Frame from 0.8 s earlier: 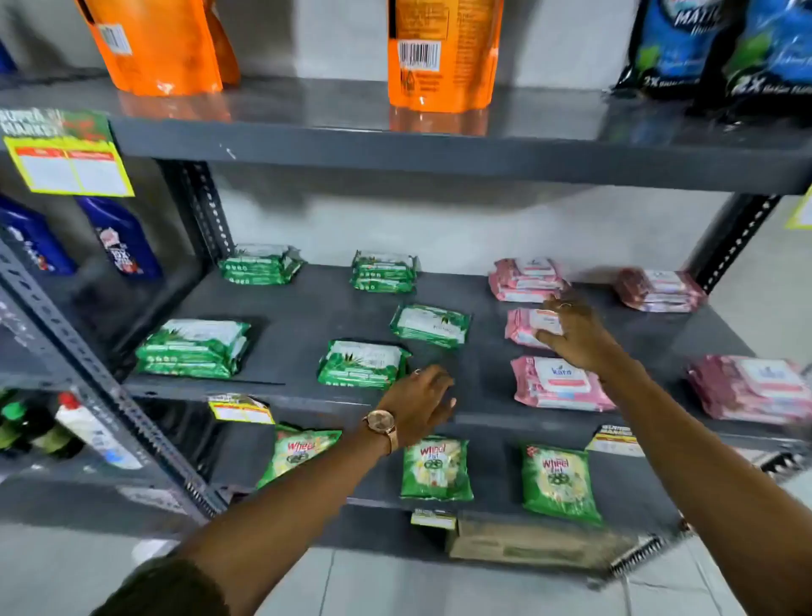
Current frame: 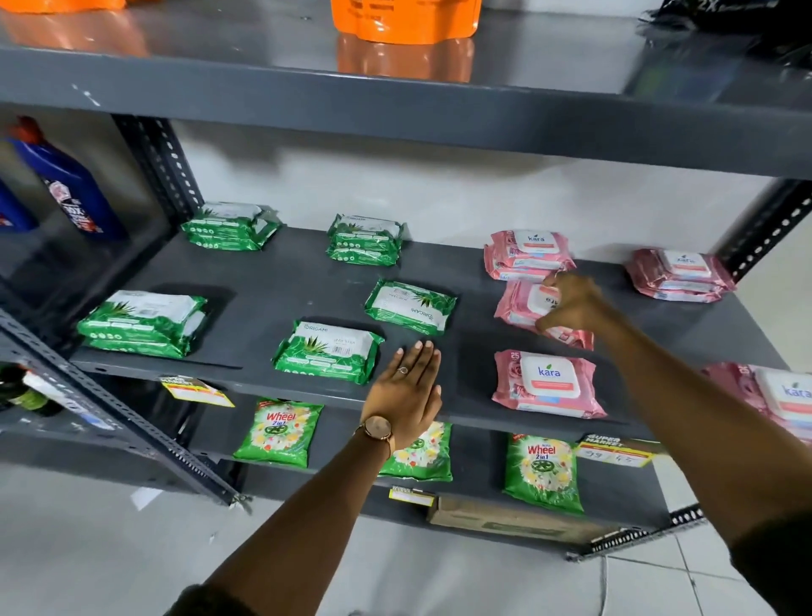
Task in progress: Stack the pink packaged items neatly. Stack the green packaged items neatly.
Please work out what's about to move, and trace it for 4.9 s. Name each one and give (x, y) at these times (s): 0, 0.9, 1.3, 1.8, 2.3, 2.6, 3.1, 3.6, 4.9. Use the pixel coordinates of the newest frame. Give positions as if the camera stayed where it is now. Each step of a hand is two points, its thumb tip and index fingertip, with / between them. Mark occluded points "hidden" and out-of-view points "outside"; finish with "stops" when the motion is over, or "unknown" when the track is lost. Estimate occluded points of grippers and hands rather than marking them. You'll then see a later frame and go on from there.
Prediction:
pink Kara wipes pack: (543, 314) (557, 381) (559, 381) (540, 376) (549, 375) stops
green aloe wipes pack: (411, 307) (411, 307) (411, 307) (411, 307) (411, 307) (411, 307) (411, 307) (402, 314) (331, 351)
left hand: (437, 389)/(433, 355) (438, 398)/(434, 366) (439, 397)/(435, 364) (439, 396)/(434, 364) (440, 396)/(435, 362) (440, 397)/(434, 363) (374, 361)/(374, 330) (253, 346)/(252, 321) (267, 351)/(266, 314)
right hand: (538, 333)/(547, 293) (552, 349)/(595, 357) (578, 389)/(531, 345) (536, 376)/(534, 347) (549, 374)/(542, 346) (553, 377)/(546, 347) (460, 333)/(472, 305) (396, 341)/(415, 309) (363, 326)/(315, 309)

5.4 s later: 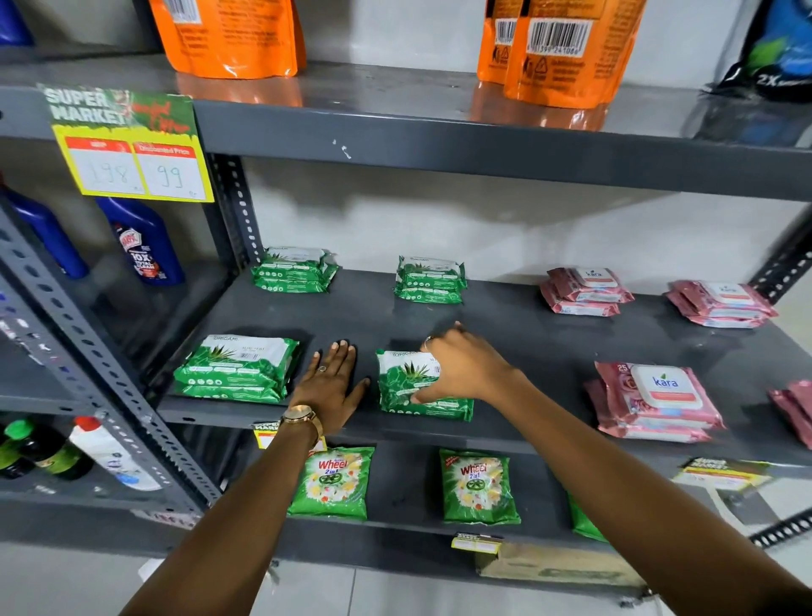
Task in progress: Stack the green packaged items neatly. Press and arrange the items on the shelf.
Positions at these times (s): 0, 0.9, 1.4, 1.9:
left hand: (366, 380)/(350, 343) (366, 381)/(351, 344) (454, 357)/(438, 324) (463, 372)/(443, 337)
right hand: (411, 400)/(432, 352) (417, 402)/(434, 356) (562, 350)/(578, 330) (637, 380)/(661, 353)

